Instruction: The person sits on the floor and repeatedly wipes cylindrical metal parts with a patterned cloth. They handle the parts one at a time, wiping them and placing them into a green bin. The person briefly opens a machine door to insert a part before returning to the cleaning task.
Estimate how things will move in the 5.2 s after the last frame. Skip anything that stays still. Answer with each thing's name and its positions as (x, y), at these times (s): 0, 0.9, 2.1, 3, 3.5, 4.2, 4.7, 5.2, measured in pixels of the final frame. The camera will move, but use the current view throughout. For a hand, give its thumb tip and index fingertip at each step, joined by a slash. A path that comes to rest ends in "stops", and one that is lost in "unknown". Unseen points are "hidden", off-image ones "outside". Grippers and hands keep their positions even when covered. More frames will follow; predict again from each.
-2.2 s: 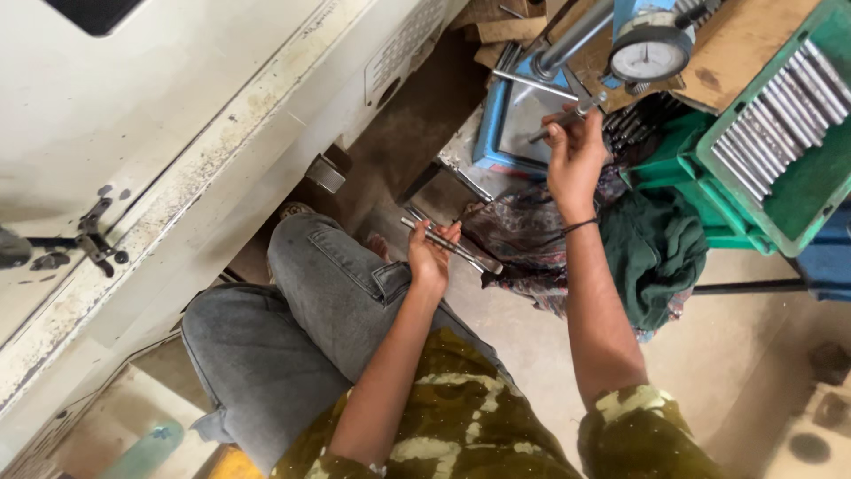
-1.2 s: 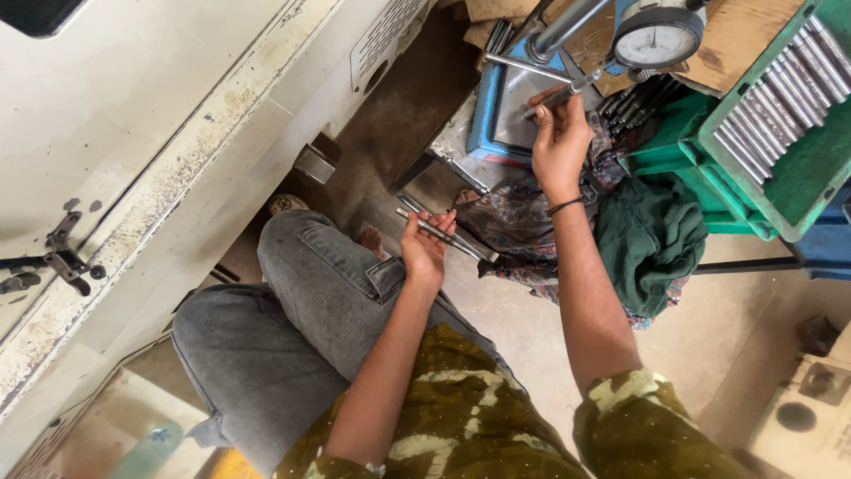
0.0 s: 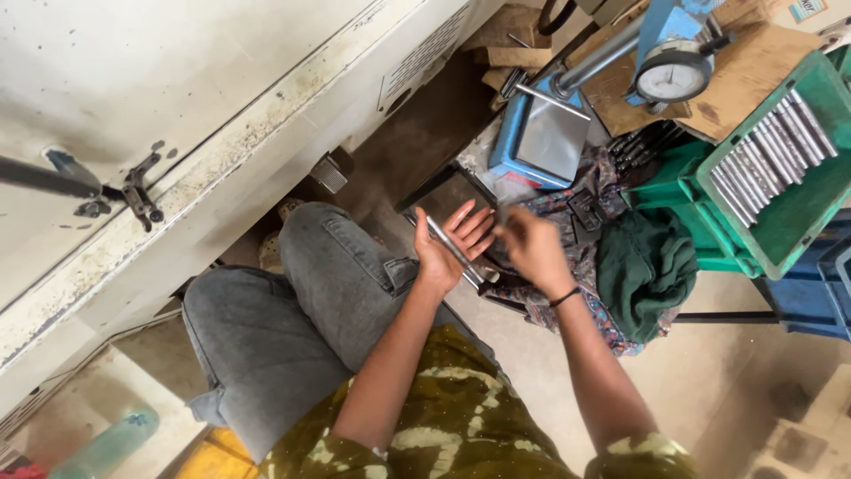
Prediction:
shiny steel rod: (505, 224) (463, 236) (472, 248) (474, 240) stops
shiny steel rod: (452, 247) hidden (507, 231) (589, 142) (587, 138) (579, 128) (577, 127) (521, 217)
left hand: (414, 210)/(473, 202) (433, 214)/(472, 226) (477, 228)/(487, 227) (472, 220)/(477, 217) (473, 218)/(479, 218) (473, 219)/(480, 218) (472, 219)/(478, 217) (439, 213)/(474, 217)
right hand: (500, 229)/(506, 213) (477, 252)/(477, 238) (488, 237)/(488, 226) (562, 146)/(573, 140) (561, 143)/(566, 141) (566, 129)/(570, 126) (564, 128)/(568, 128) (503, 226)/(501, 224)

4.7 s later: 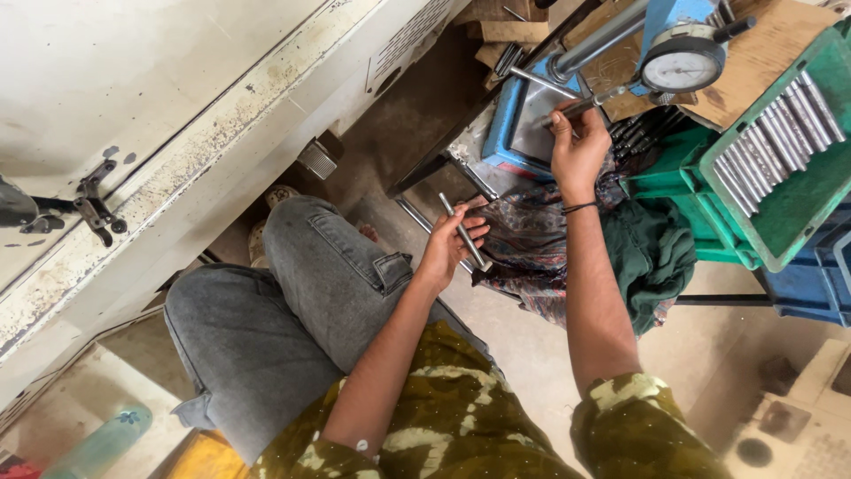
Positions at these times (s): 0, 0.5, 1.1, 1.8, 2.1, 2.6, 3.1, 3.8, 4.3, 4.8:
shiny steel rod: (463, 232) (457, 229) (438, 224) (440, 229) (443, 230) (441, 236) (440, 225) stops
shiny steel rod: (569, 112) (510, 207) (479, 238) (622, 98) (574, 79) (540, 143) (581, 126) (582, 111) stops
left hand: (460, 209)/(467, 207) (425, 203)/(462, 207) (400, 209)/(441, 206) (404, 206)/(438, 205) (407, 204)/(441, 205) (403, 206)/(436, 204) (407, 204)/(441, 202) stops
right hand: (556, 113)/(560, 112) (491, 217)/(490, 215) (464, 246)/(458, 248) (605, 86)/(599, 87) (564, 72)/(560, 71) (512, 149)/(513, 144) (558, 130)/(562, 129) (562, 116)/(563, 115) stops

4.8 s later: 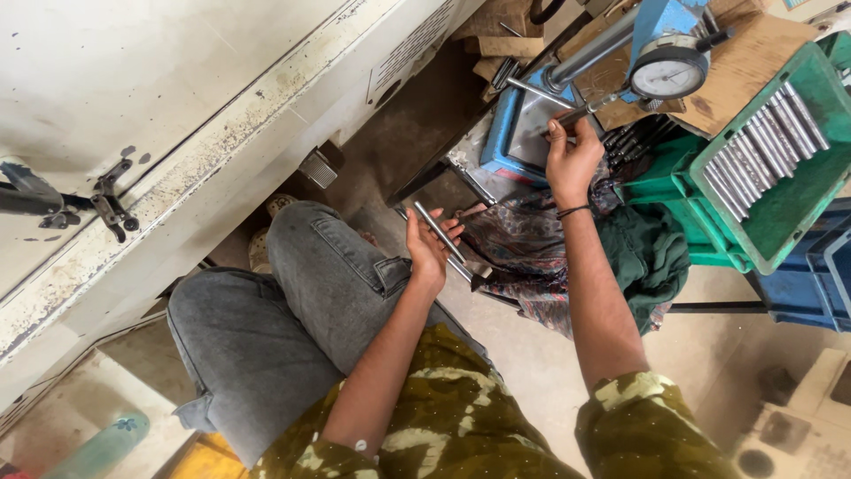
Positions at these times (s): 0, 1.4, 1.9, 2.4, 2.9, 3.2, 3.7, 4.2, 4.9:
shiny steel rod: (440, 233) (461, 258) (456, 247) (456, 245) (455, 247) stops
shiny steel rod: (572, 117) (535, 244) (602, 214) (606, 207) (552, 235) (497, 228) (483, 242) (482, 253) (481, 257)
dark flat snap gauge: (580, 206) (580, 206) (580, 206) (577, 197) (496, 233) (464, 236) (467, 239) (464, 239) (469, 245)
left hand: (407, 212)/(441, 211) (476, 236)/(488, 247) (446, 217)/(469, 226) (445, 214)/(467, 223) (459, 215)/(475, 222) (458, 211)/(475, 222) (458, 211)/(477, 213) (466, 218)/(476, 212) (471, 221)/(479, 213)
right hand: (553, 120)/(556, 121) (542, 237)/(533, 235) (569, 218)/(597, 216) (579, 203)/(596, 200) (531, 231)/(539, 239) (481, 234)/(486, 227) (485, 247)/(486, 237) (483, 251)/(486, 247) (465, 262)/(475, 260)

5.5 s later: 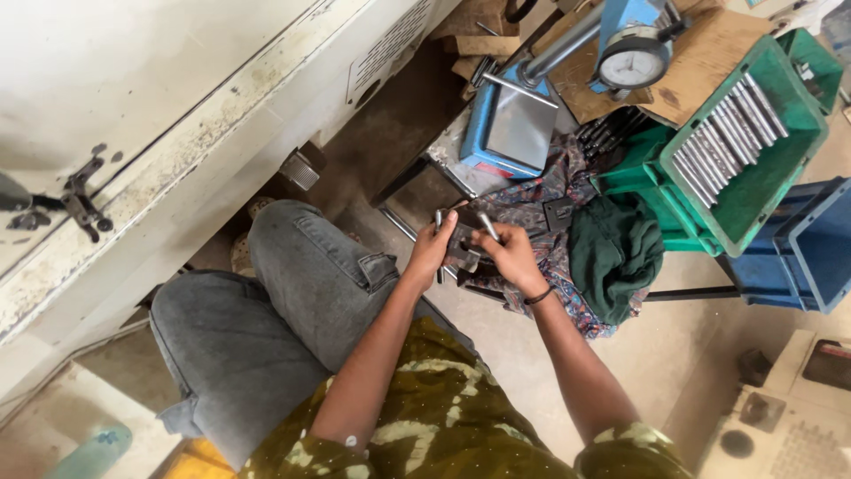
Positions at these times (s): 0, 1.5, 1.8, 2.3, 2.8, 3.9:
shiny steel rod: (439, 247) (434, 241) (431, 241) (431, 240) (457, 242) (452, 248)
shiny steel rod: (495, 236) (488, 232) (547, 212) (523, 211) stops
dark flat snap gauge: (464, 247) (457, 230) (451, 233) (453, 228) (442, 234) (448, 244)
left hand: (451, 217)/(463, 222) (430, 209)/(454, 216) (426, 208)/(450, 216) (423, 206)/(453, 211) (421, 212)/(444, 217) (441, 212)/(451, 230)
right hand: (478, 234)/(477, 241) (479, 234)/(480, 233) (546, 206)/(547, 199) (521, 213)/(526, 208) (454, 236)/(456, 235) (452, 249)/(454, 252)

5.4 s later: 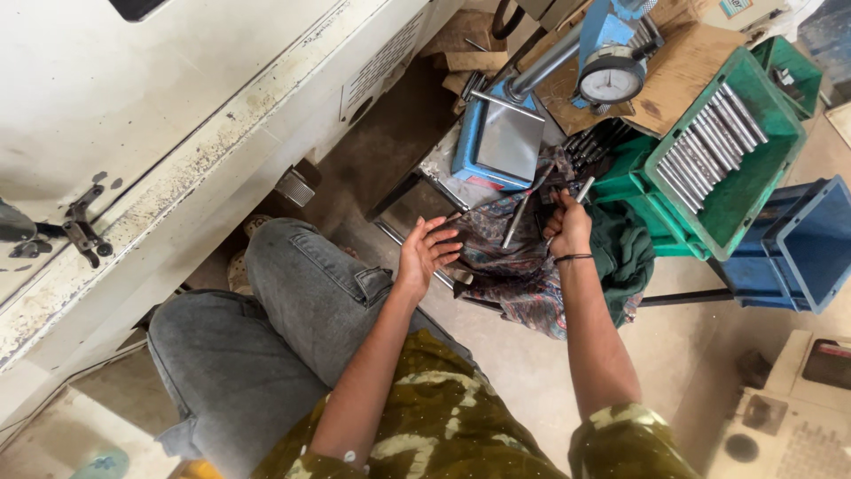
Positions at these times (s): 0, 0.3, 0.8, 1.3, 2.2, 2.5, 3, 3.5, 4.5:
shiny steel rod: (569, 213) (579, 223) (571, 229) (578, 220) (537, 232) (533, 229) (512, 224) (468, 251) (464, 266)
dark flat snap gauge: (550, 224) (550, 224) (550, 224) (553, 220) (524, 237) (527, 236) (477, 226) (453, 252) (455, 257)
left hand: (419, 220)/(445, 220) (418, 220)/(443, 220) (420, 219)/(444, 219) (421, 219)/(446, 219) (419, 218)/(451, 220) (418, 219)/(450, 219) (436, 225)/(457, 223) (436, 227)/(450, 237) (452, 230)/(460, 249)
right hand: (566, 190)/(557, 198) (567, 210)/(566, 212) (543, 233)/(575, 228) (553, 224)/(563, 227) (511, 241)/(539, 228) (527, 241)/(537, 227) (494, 238)/(501, 232) (467, 259)/(468, 247) (465, 265)/(468, 272)

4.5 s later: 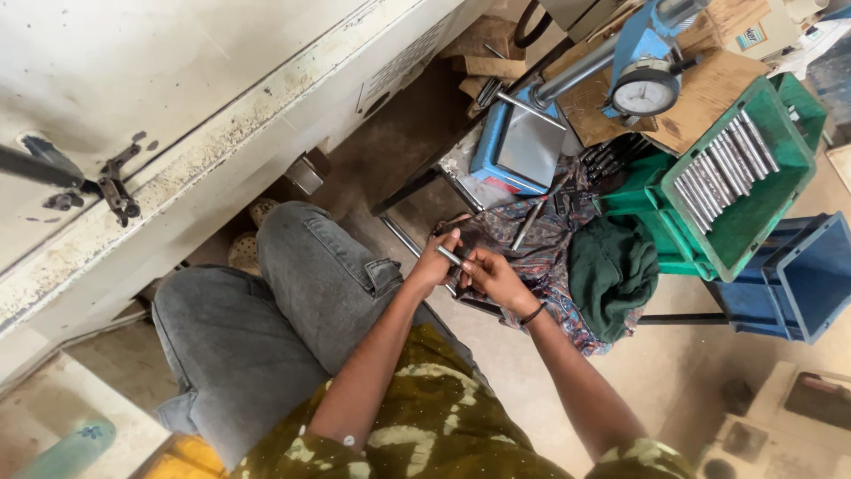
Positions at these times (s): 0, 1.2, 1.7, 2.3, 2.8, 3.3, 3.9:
shiny steel rod: (465, 266) (563, 229) (547, 218) (544, 220) stops
shiny steel rod: (527, 225) (527, 225) (527, 225) (546, 226) (465, 256) (453, 256) (452, 257)
dark flat snap gauge: (460, 255) (445, 245) (454, 240) (455, 238) (451, 248) stops
left hand: (456, 230)/(462, 250) (428, 223)/(442, 233) (433, 221)/(443, 230) (437, 220)/(450, 227) (444, 219)/(458, 220) (448, 223)/(454, 253) (449, 226)/(462, 245)
right hand: (466, 265)/(467, 273) (550, 226)/(545, 244) (536, 219)/(549, 227) (553, 211)/(546, 221) (477, 262)/(466, 267) (462, 262)/(457, 271) (458, 262)/(462, 272)

